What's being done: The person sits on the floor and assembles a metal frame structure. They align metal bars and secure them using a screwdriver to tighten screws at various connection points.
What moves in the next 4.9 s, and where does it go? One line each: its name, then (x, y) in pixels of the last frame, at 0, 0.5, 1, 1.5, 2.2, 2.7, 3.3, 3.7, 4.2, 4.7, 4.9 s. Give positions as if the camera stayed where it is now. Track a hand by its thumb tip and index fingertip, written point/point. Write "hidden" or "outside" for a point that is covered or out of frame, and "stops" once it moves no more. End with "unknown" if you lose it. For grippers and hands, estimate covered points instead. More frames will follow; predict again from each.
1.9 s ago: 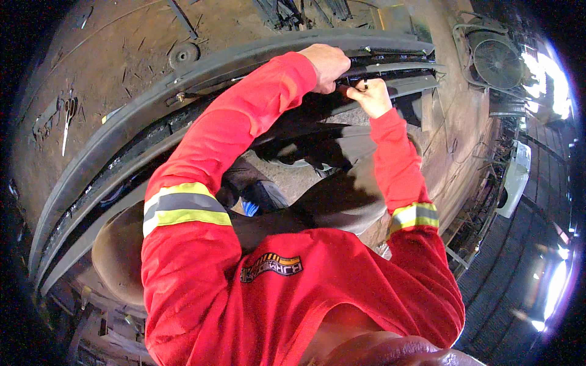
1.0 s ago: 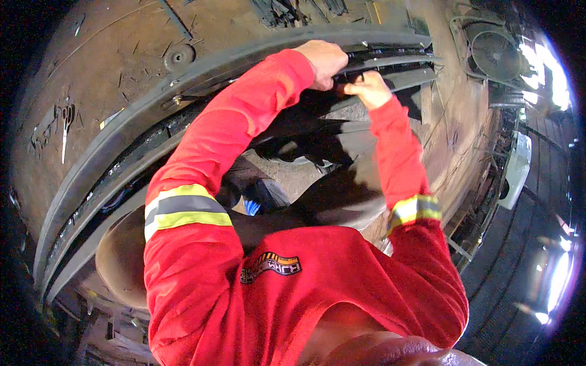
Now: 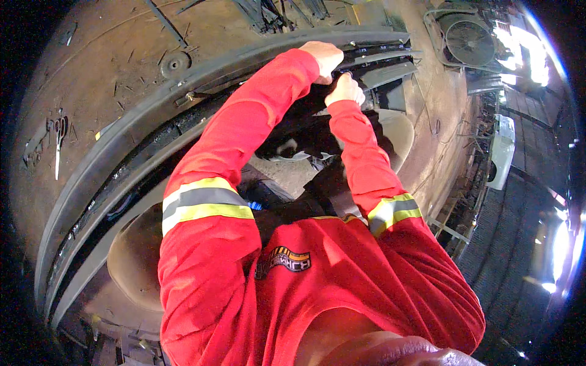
right hand: (334, 92)/(344, 81) (338, 86)/(336, 85) (338, 87)/(344, 78) (340, 86)/(341, 88) (335, 84)/(341, 79) (336, 77)/(334, 76) (334, 85)/(340, 77) (339, 80)/(335, 79) (339, 80)/(343, 72) (345, 73)/(348, 79) (337, 85)/(340, 86)

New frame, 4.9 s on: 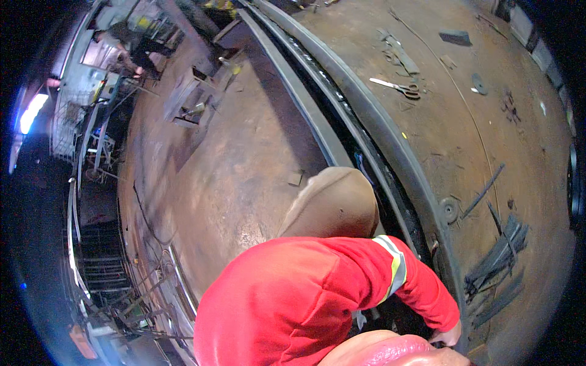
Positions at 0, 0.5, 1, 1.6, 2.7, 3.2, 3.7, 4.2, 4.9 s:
yellow and black screwdriver: (436, 249) (436, 249) (436, 249) (436, 249) (493, 252) (389, 185) (360, 182) (384, 216) (383, 212)
small dark metal socket: hidden hidden (425, 345) hidden (396, 329) (407, 263) stops
left hand: (427, 344)/(438, 341) (430, 338)/(438, 338) (430, 334)/(440, 335) (431, 335)/(441, 336) (499, 309)/(516, 312) (389, 212)/(395, 212) (339, 190)/(355, 189) (363, 215)/(380, 216) (363, 214)/(381, 215)
right hand: (421, 347)/(420, 349) (421, 350)/(429, 353) (421, 345)/(427, 350) (424, 345)/(421, 354) (389, 328)/(393, 325) (399, 262)/(402, 262) (408, 264)/(406, 261) stops

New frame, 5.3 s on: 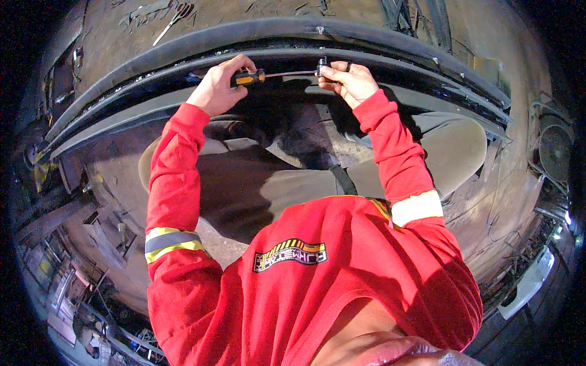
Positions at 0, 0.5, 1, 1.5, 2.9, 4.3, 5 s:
yellow and black screwdriver: (265, 76) (272, 75) (295, 66) (364, 72) (272, 71) hidden (266, 70)
left hand: (242, 86)/(251, 68) (247, 85)/(260, 66) (290, 70)/(298, 50) (397, 88)/(401, 81) (249, 72)/(252, 71) (439, 67)/(451, 46) (238, 64)/(231, 65)
right hand: (324, 68)/(321, 69) (324, 69)/(322, 70) (316, 78)/(324, 65) (317, 67)/(307, 74) (327, 67)/(322, 69) (333, 71)/(325, 69) (328, 68)/(319, 70)

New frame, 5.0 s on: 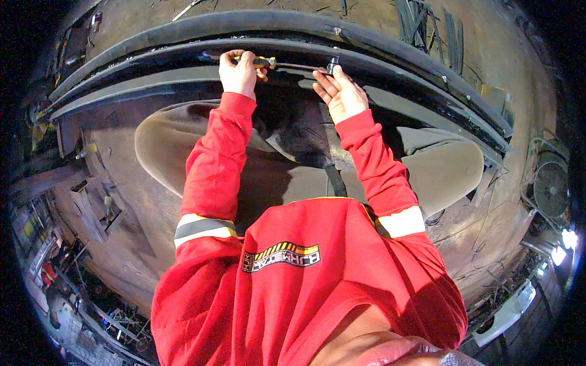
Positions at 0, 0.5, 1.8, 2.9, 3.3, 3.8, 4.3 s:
yellow and black screwdriver: (277, 64) (280, 67) (388, 79) (290, 65) (298, 63) (357, 80) (362, 78)
left hand: (251, 51)/(244, 52) (257, 57)/(250, 58) (420, 100)/(435, 94) (264, 53)/(262, 55) (281, 55)/(275, 48) (395, 102)/(399, 94) (401, 103)/(413, 95)
right hand: (339, 69)/(330, 69) (337, 68)/(332, 70) (333, 64)/(319, 65) (337, 69)/(329, 70) (337, 69)/(325, 70) (335, 72)/(313, 67) (334, 69)/(315, 71)

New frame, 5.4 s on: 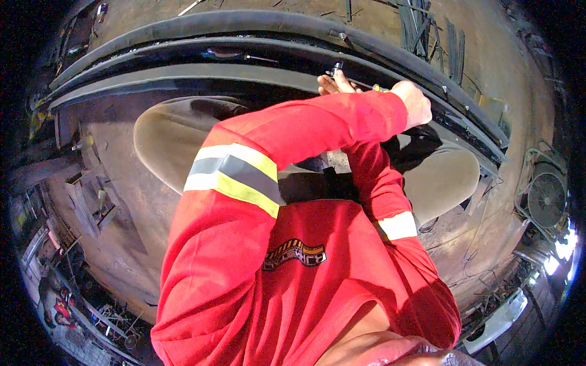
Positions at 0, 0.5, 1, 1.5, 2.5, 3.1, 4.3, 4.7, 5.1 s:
yellow and black screwdriver: (377, 90) (383, 89) (273, 51) (281, 65) (279, 67) (288, 68) (300, 58) stops
left hand: (412, 113)/(409, 113) (413, 110)/(412, 107) (259, 34)/(238, 29) (259, 51)/(246, 49) (259, 52)/(245, 52) (266, 53)/(250, 69) (294, 56)/(270, 42) stops
right hand: (339, 70)/(326, 76) (336, 70)/(325, 74) (339, 73)/(333, 74) (343, 75)/(335, 75) (342, 76)/(333, 76) (341, 76)/(334, 76) (341, 76)/(333, 79) (341, 74)/(333, 77) (342, 84)/(348, 52)

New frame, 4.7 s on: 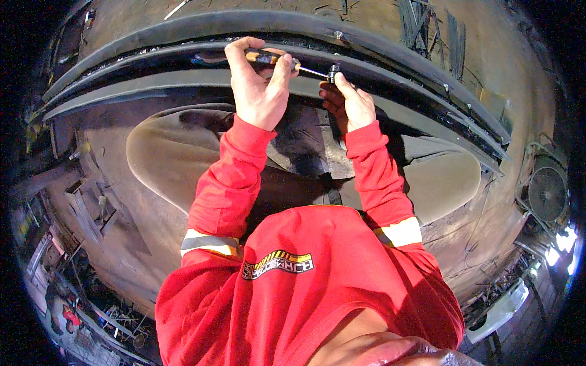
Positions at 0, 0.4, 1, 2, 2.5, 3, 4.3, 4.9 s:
yellow and black screwdriver: (295, 66) (294, 64) (300, 61) (349, 82) (371, 93) (369, 92) (371, 90) hidden
left hand: (288, 57)/(262, 43) (289, 56)/(263, 44) (296, 49)/(273, 36) (378, 108)/(377, 83) (416, 129)/(425, 102) (420, 118)/(425, 101) (409, 125)/(411, 102) (420, 129)/(424, 113)
right hand: (340, 74)/(331, 77) (340, 85)/(346, 51) (334, 82)/(336, 53) (336, 80)/(335, 58) (333, 80)/(338, 53) (351, 74)/(339, 51) (345, 67)/(340, 58) (333, 83)/(336, 48)

